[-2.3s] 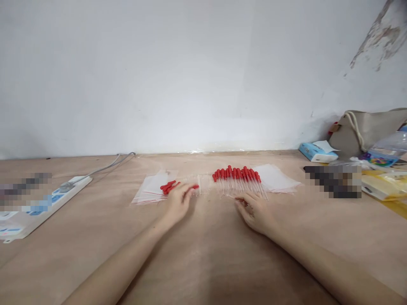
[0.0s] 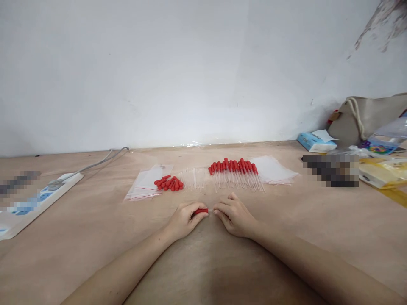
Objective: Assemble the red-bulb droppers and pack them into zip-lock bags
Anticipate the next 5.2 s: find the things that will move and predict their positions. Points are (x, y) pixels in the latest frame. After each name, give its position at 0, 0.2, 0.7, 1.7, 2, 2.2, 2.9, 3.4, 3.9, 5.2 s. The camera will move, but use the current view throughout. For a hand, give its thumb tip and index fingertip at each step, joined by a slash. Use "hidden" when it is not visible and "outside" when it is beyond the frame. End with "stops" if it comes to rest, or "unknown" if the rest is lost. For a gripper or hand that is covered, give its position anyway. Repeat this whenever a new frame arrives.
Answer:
red rubber bulb: (202, 211) (204, 201) hidden hidden hidden hidden hidden hidden hidden hidden
red rubber bulb: hidden hidden hidden hidden hidden hidden (190, 195) (200, 205) (200, 208) (215, 185)
clear glass dropper tube: hidden hidden hidden hidden (218, 173) (232, 188) (228, 193) (218, 203) (215, 208) (225, 194)
left hand: (207, 212)/(209, 212) (203, 205)/(204, 198) (203, 209)/(206, 209) (201, 206)/(204, 204) (170, 175)/(169, 177) (168, 175)/(166, 175) (192, 195)/(193, 190) (204, 208)/(206, 205) (205, 211)/(208, 207) (200, 207)/(203, 198)
right hand: (216, 210)/(213, 213) (221, 205)/(218, 208) (209, 174)/(211, 180) (205, 170)/(207, 173) (222, 178)/(222, 180) (235, 195)/(230, 189) (235, 199)/(231, 198) (225, 208)/(224, 208) (224, 209)/(221, 211) (230, 198)/(228, 201)

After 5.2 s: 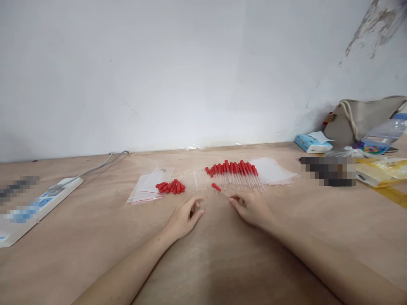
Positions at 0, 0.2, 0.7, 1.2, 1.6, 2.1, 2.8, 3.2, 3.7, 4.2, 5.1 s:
red rubber bulb: (216, 187) (216, 171) hidden hidden hidden hidden hidden hidden hidden hidden hidden
clear glass dropper tube: (226, 196) (224, 179) hidden hidden hidden hidden hidden hidden hidden hidden hidden
red rubber bulb: hidden hidden hidden hidden hidden hidden (176, 184) (209, 209) (209, 210) (212, 219) (223, 183)
clear glass dropper tube: hidden hidden hidden hidden hidden (241, 189) (243, 190) (228, 207) (225, 213) (224, 217) (231, 194)
left hand: (202, 210)/(205, 200) (204, 212)/(209, 211) (204, 212)/(209, 211) (204, 212)/(208, 212) (201, 208)/(204, 206) (179, 188)/(176, 189) (179, 189)/(178, 181) (212, 213)/(214, 211) (213, 214)/(215, 210) (217, 220)/(220, 223) (206, 211)/(207, 204)
right hand: (231, 199)/(229, 203) (226, 183)/(228, 189) (212, 177)/(216, 183) (205, 179)/(207, 181) (205, 177)/(206, 179) (244, 192)/(242, 190) (247, 197)/(243, 194) (237, 212)/(233, 211) (234, 216)/(229, 217) (233, 215)/(227, 216) (233, 198)/(231, 202)

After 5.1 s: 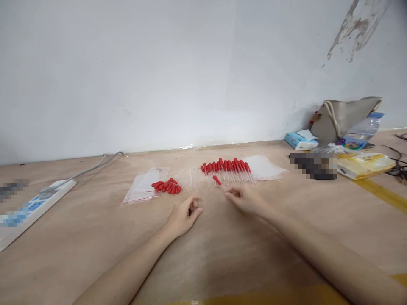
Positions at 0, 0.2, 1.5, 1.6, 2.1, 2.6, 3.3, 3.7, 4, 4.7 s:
red rubber bulb: (217, 180) (217, 161) hidden hidden hidden hidden hidden hidden hidden hidden
clear glass dropper tube: (225, 191) (222, 172) hidden hidden hidden hidden hidden hidden hidden hidden
red rubber bulb: hidden hidden hidden hidden hidden (186, 178) (203, 199) (204, 206) (204, 207) (209, 184)
clear glass dropper tube: hidden hidden (201, 168) (208, 173) (227, 187) (228, 188) (216, 200) (217, 205) (216, 206) (221, 190)
left hand: (201, 208)/(202, 201) (203, 210)/(206, 210) (197, 203)/(198, 202) (185, 189)/(185, 190) (178, 179)/(172, 181) (185, 176)/(183, 173) (205, 200)/(208, 199) (208, 207)/(211, 207) (209, 209)/(211, 209) (203, 205)/(204, 196)
right hand: (227, 194)/(225, 198) (220, 173)/(222, 180) (206, 174)/(207, 174) (214, 178)/(214, 179) (236, 194)/(229, 187) (234, 192)/(229, 189) (224, 203)/(221, 203) (224, 205)/(219, 206) (223, 206)/(220, 209) (223, 191)/(224, 195)

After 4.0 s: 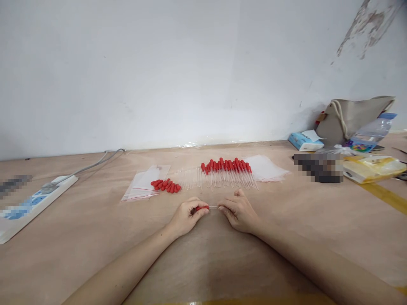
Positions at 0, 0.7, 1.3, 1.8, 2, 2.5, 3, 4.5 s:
red rubber bulb: (203, 208) (209, 183) hidden hidden hidden hidden hidden hidden
clear glass dropper tube: (215, 207) (221, 190) hidden hidden hidden hidden hidden hidden
red rubber bulb: hidden hidden hidden hidden hidden (175, 188) (192, 186) (207, 212)
clear glass dropper tube: hidden hidden hidden hidden hidden (221, 189) (230, 189) (218, 210)
left hand: (208, 210)/(210, 210) (202, 205)/(203, 196) (203, 210)/(207, 208) (204, 210)/(208, 208) (197, 200)/(198, 199) (181, 187)/(180, 187) (191, 190)/(192, 185) (213, 214)/(214, 215)
right hand: (222, 207)/(219, 209) (223, 191)/(223, 195) (207, 172)/(210, 177) (199, 177)/(203, 179) (199, 176)/(202, 179) (224, 194)/(229, 198) (232, 195)/(228, 195) (224, 210)/(220, 212)

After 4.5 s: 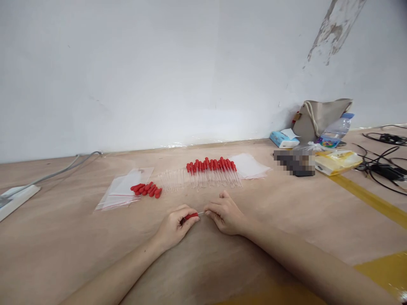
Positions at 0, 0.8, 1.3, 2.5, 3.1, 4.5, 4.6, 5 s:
red rubber bulb: (192, 215) (220, 159) hidden hidden hidden hidden hidden hidden
clear glass dropper tube: (203, 213) (226, 169) hidden hidden hidden hidden hidden hidden
clear glass dropper tube: hidden hidden hidden (216, 192) (214, 196) (202, 205) (202, 206) (202, 209)
red rubber bulb: (158, 193) (158, 193) (158, 193) (173, 192) (155, 185) (161, 191) stops
left hand: (198, 217)/(200, 218) (191, 215)/(196, 213) (192, 216)/(197, 214) (174, 194)/(174, 194) (155, 187)/(153, 188) (191, 207)/(194, 207) (192, 209)/(196, 209) (195, 213)/(198, 214)
right hand: (209, 212)/(206, 214) (222, 168)/(224, 171) (199, 177)/(199, 181) (219, 197)/(217, 197) (218, 199)/(215, 198) (207, 206)/(203, 208) (207, 206)/(204, 208) (206, 208)/(204, 211)

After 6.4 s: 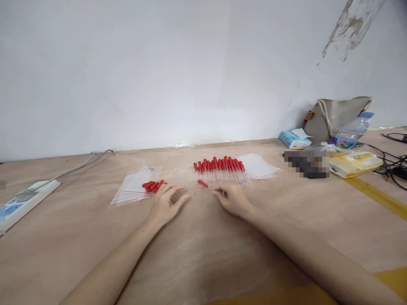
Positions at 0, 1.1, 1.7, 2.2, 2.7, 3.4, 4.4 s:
red rubber bulb: hidden (164, 184) (193, 202) (195, 204) (198, 211) (196, 209) hidden
clear glass dropper tube: hidden hidden (214, 189) (210, 203) (210, 207) (208, 209) hidden
left hand: (187, 196)/(186, 190) (167, 186)/(165, 186) (196, 204)/(198, 205) (200, 207)/(201, 206) (203, 211)/(205, 214) (199, 211)/(203, 208) (187, 198)/(188, 197)
right hand: (215, 191)/(214, 194) (188, 179)/(189, 178) (224, 194)/(216, 188) (219, 205)/(214, 204) (219, 205)/(211, 205) (215, 211)/(214, 212) (208, 175)/(210, 179)

